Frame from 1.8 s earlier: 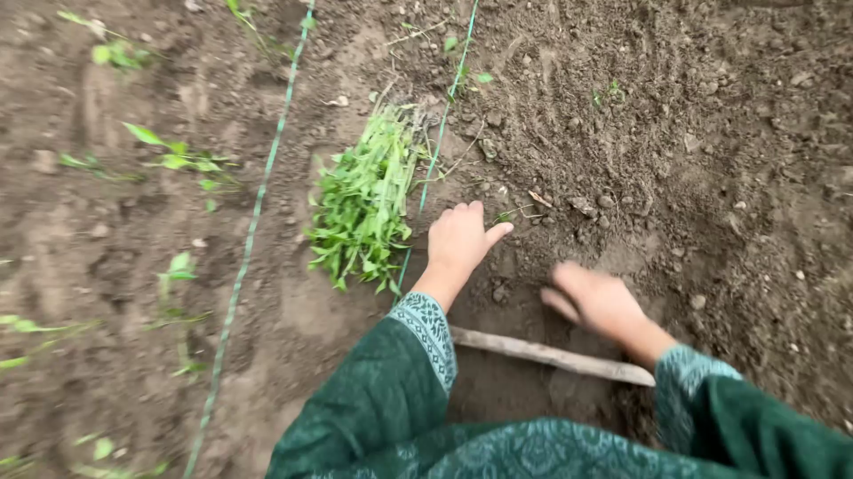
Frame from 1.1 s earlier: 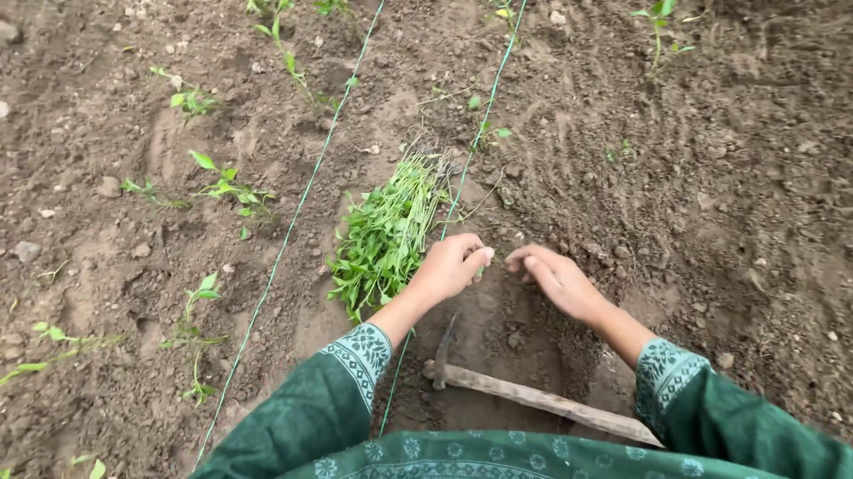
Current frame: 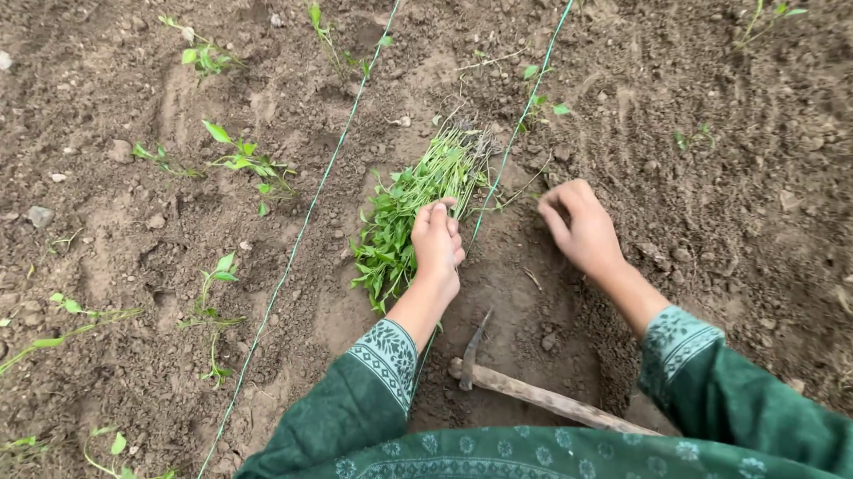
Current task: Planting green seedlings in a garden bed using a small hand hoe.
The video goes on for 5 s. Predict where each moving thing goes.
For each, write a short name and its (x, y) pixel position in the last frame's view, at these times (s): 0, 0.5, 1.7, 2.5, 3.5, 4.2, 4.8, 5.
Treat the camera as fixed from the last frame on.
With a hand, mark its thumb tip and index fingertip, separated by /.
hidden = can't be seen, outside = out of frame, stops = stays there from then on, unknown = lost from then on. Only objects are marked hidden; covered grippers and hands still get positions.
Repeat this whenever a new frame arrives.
large bundle of green seedlings: (416, 206) (416, 206) (423, 206) (354, 360) (311, 406) stops
small bunch of thin leafy seedlings: (469, 184) (438, 169) (482, 146) (394, 260) (454, 179) (358, 173) (312, 180) (306, 173)
left hand: (440, 207)/(452, 203) (453, 200)/(472, 200) (468, 191)/(425, 155) (388, 316)/(349, 293) (455, 247)/(476, 233) (362, 201)/(380, 206) (358, 210)/(368, 199) (358, 210)/(370, 200)
right hand: (542, 211)/(548, 203) (525, 201)/(520, 195) (550, 256)/(538, 254) (513, 246)/(519, 241) (486, 233)/(453, 252) (468, 236)/(465, 223) (416, 283)/(410, 275) (419, 280)/(415, 268)

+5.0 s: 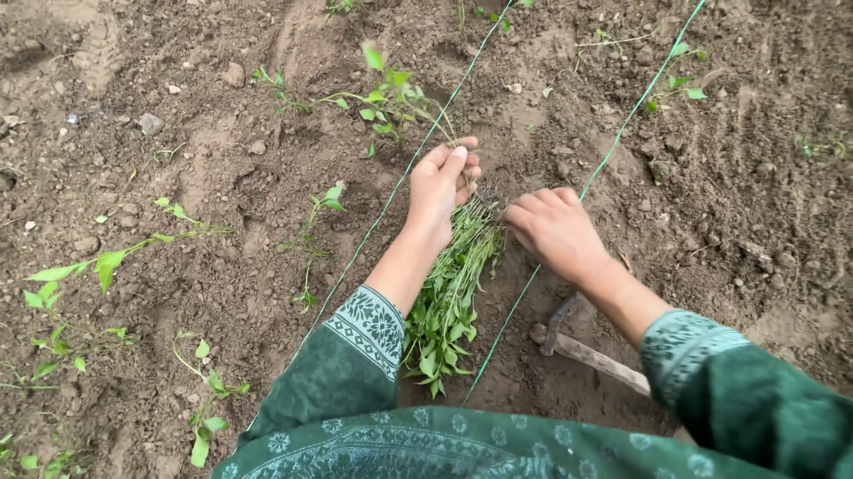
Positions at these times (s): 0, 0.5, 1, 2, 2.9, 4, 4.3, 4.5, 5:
small hand hoe with wooden handle: (600, 361) (600, 361) (600, 361) (600, 361) (660, 286) (681, 269) (615, 274) (607, 285) (612, 298)
small bunch of thin leafy seedlings: (421, 106) (414, 116) (560, 144) (625, 163) (495, 110) (498, 119) (504, 117) (503, 119) (525, 141)
left hand: (464, 151)/(475, 143) (471, 140)/(481, 128) (582, 186)/(593, 178) (610, 238)/(611, 240) (538, 167)/(544, 161) (546, 176)/(551, 169) (552, 178)/(558, 171) (552, 179)/(556, 173) (568, 184)/(564, 176)
right hand: (512, 228)/(509, 216) (676, 146)/(681, 141) (620, 219)/(611, 219) (597, 259)/(578, 261) (634, 300)/(638, 305) (647, 293)/(647, 295) (606, 249)/(617, 260) (599, 295)/(607, 297) (601, 275)/(607, 288)

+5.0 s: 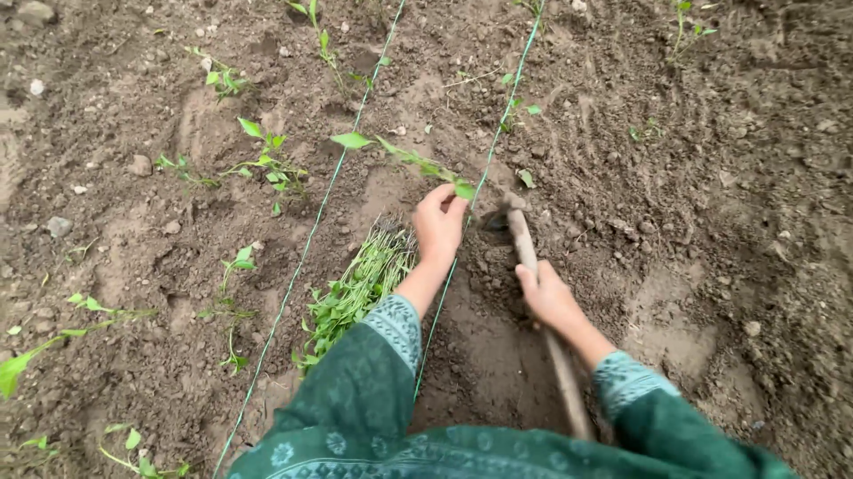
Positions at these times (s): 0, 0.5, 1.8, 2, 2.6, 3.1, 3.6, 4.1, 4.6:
small hand hoe with wooden handle: (536, 286) (538, 279) (589, 244) (565, 272) (552, 258) (624, 209) (672, 203) stops
small bunch of thin leafy seedlings: (420, 162) (479, 189) (486, 224) (475, 228) (470, 240) (471, 248) (469, 229) (475, 239) (475, 239)
left hand: (466, 192)/(463, 186) (486, 207)/(481, 201) (485, 235)/(489, 221) (486, 228)/(483, 221) (477, 230)/(480, 226) (487, 228)/(482, 223) (491, 220)/(488, 209) (488, 231)/(483, 199) (480, 244)/(480, 212)
right hand: (520, 267)/(530, 279) (529, 289)/(537, 299) (578, 233)/(568, 221) (550, 273)/(557, 231) (543, 273)/(561, 230) (607, 207)/(620, 165) (525, 193)/(535, 160) (483, 266)/(499, 220) (514, 246)/(519, 224)

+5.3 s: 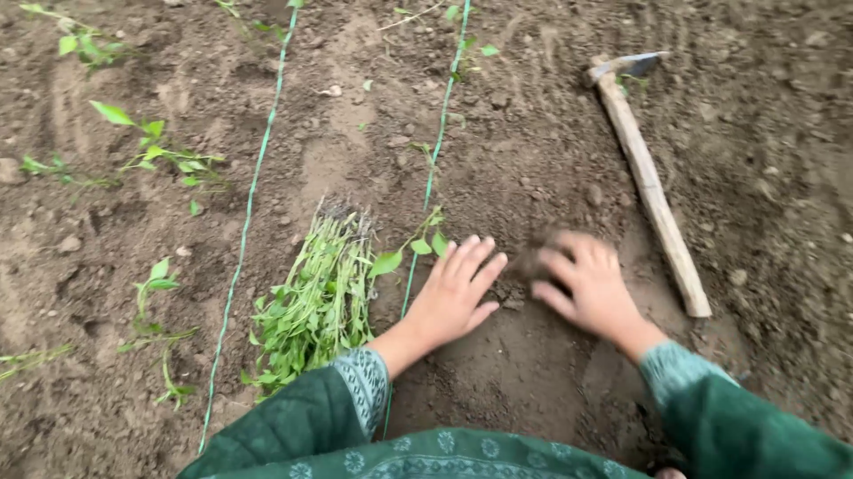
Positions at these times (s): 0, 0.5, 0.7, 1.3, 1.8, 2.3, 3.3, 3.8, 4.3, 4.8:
small hand hoe with wooden handle: (640, 166) (642, 141) (667, 120) (513, 224) (528, 266) stops
single thin green seedling: hidden hidden hidden hidden hidden hidden (294, 220) (297, 271) (396, 214) (673, 150)
left hand: (495, 306)/(502, 257) (502, 304)/(516, 262) (506, 307)/(531, 270) (295, 213)/(290, 205) (323, 229)/(319, 226) (325, 236)/(323, 232) (292, 195)/(302, 197) (397, 228)/(395, 220) (523, 247)/(517, 240) (598, 210)/(580, 185)
right hand: (538, 284)/(541, 249) (650, 210)/(670, 184) (650, 218)/(672, 197) (532, 314)/(550, 283) (542, 306)/(551, 285) (542, 303)/(548, 283) (554, 282)/(551, 265) (404, 233)/(404, 209) (547, 254)/(533, 246) (636, 231)/(616, 236)

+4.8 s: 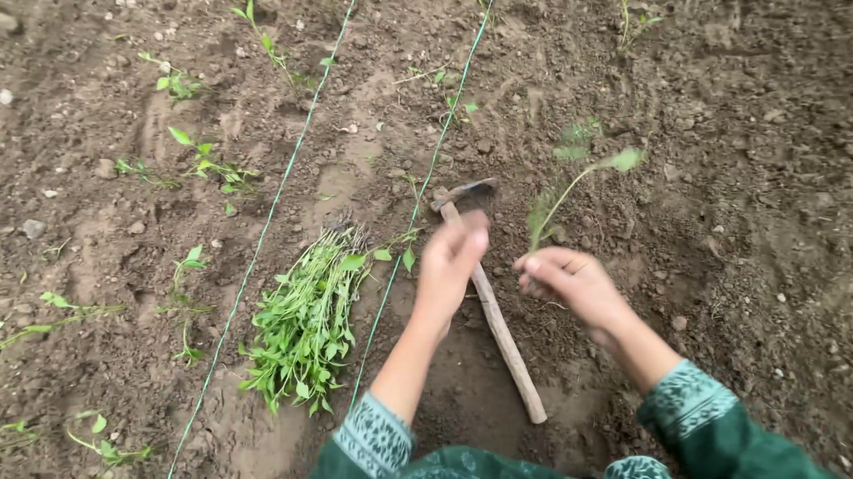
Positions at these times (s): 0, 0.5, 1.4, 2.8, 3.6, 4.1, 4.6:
small hand hoe with wooden handle: (485, 293) (485, 293) (500, 254) (630, 281) (590, 314) (602, 357) (654, 252)
single thin green seedling: (566, 197) (478, 251) (420, 231) (504, 208) (545, 194) (550, 209) (552, 209)
left hand: (483, 236)/(481, 216) (490, 298)/(502, 292) (480, 239)/(482, 235) (531, 218)/(526, 215) (542, 217)/(540, 213) (540, 228)/(537, 220) (548, 233)/(538, 220)
right hand: (533, 261)/(521, 264) (497, 315)/(491, 326) (510, 288)/(524, 271) (627, 320)/(623, 332) (593, 329)/(593, 342) (611, 390)/(596, 391) (644, 250)/(622, 249)

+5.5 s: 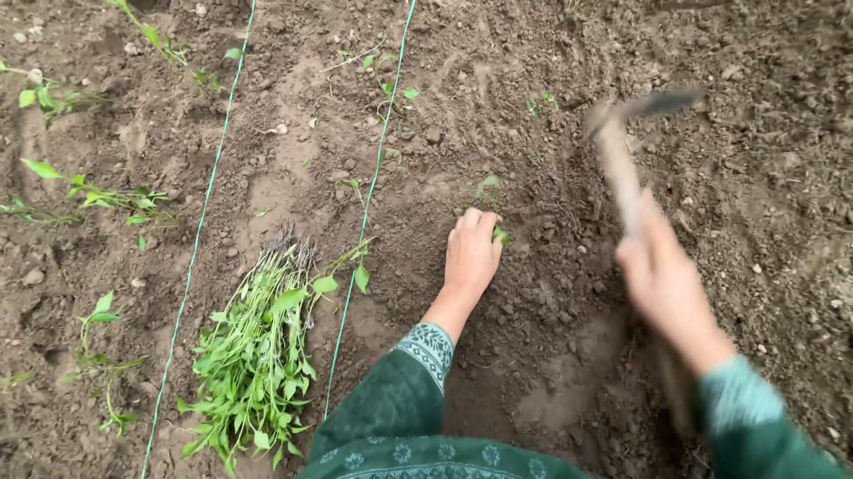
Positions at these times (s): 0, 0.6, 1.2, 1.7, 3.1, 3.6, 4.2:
small hand hoe with wooden handle: (633, 220) (671, 137) (671, 137) (671, 137) (613, 268) (593, 289) (585, 299)
single thin green seedling: (494, 213) (504, 205) (504, 205) (504, 205) (484, 211) (490, 206) (511, 188)
left hand: (502, 237)/(496, 223) (504, 243)/(492, 202) (505, 268)/(489, 231) (500, 367)/(503, 324) (508, 225)/(504, 219) (509, 230)/(502, 225) (520, 216)/(513, 213)
right hand: (629, 242)/(653, 190) (511, 211)/(497, 175) (536, 250)/(542, 222) (550, 379)/(530, 347) (602, 308)/(619, 280) (591, 318)/(620, 267) (583, 334)/(601, 287)

